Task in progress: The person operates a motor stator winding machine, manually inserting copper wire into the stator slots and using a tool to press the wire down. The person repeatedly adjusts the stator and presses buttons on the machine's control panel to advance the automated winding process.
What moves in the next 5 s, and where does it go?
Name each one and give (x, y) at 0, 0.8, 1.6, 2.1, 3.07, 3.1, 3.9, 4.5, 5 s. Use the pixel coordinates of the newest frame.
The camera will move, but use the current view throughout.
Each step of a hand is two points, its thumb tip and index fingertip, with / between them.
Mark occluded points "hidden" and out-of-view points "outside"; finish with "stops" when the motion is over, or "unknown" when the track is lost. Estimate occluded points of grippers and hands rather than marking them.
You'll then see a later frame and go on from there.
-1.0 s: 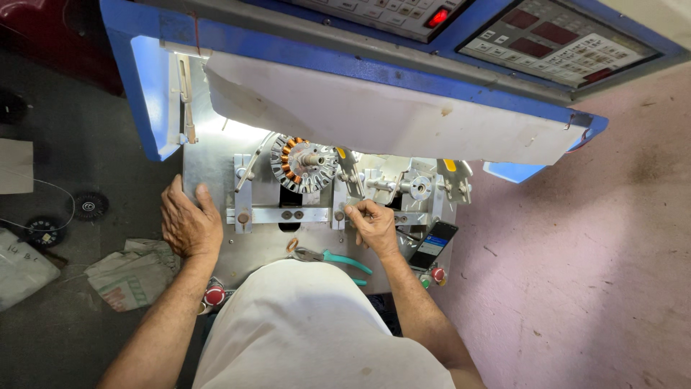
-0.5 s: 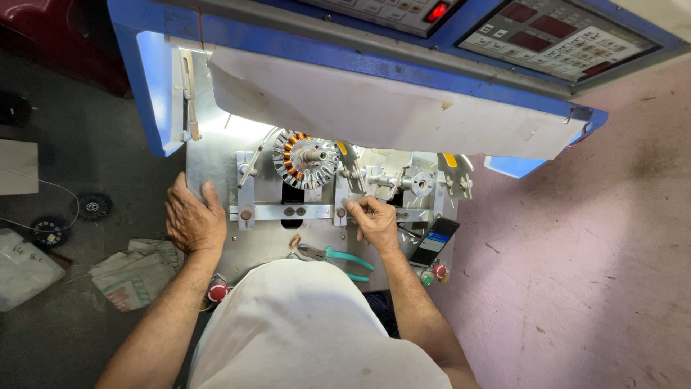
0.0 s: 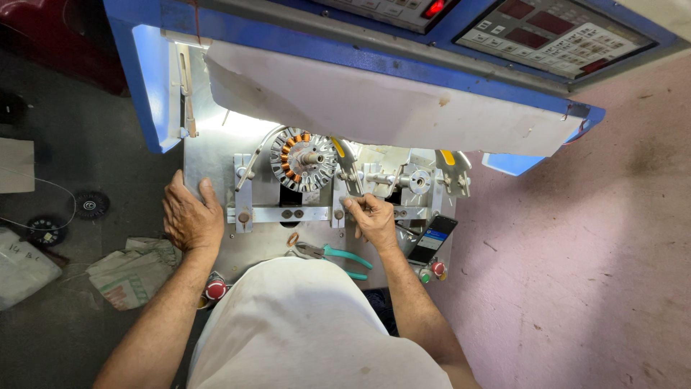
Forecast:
left hand: (207, 182)/(178, 173) (222, 228)/(190, 208) (229, 243)/(197, 221) (229, 243)/(197, 220) (233, 253)/(201, 229) (234, 256)/(202, 231) (248, 240)/(231, 216) (252, 236)/(242, 216) (274, 200)/(267, 180)
right hand: (347, 201)/(351, 210) (352, 201)/(352, 211) (351, 201)/(351, 211) (351, 202)/(351, 210) (353, 211)/(355, 216) (356, 210)/(358, 214) (322, 92)/outside (321, 97)/outside (321, 96)/outside

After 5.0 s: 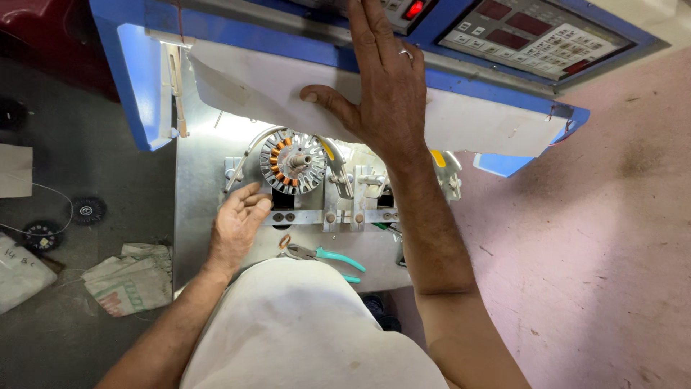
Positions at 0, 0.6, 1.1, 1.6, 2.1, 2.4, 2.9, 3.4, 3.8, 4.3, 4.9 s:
left hand: (265, 203)/(259, 184) (258, 157)/(275, 143) (266, 143)/(281, 140) (269, 143)/(284, 140) (267, 142)/(280, 140) (268, 140)/(282, 142) (270, 139)/(283, 141) (267, 146)/(280, 141) (237, 258)/(222, 252) (226, 293)/(210, 280) (227, 277)/(211, 261)
right hand: (307, 100)/(357, 2) (326, 126)/(333, 115) (315, 152)/(307, 144) (311, 152)/(306, 146) (321, 163)/(300, 144) (316, 156)/(302, 143) (327, 156)/(301, 139) (326, 155)/(304, 139) (345, 190)/(334, 180) (345, 224)/(336, 217) (349, 211)/(344, 205)

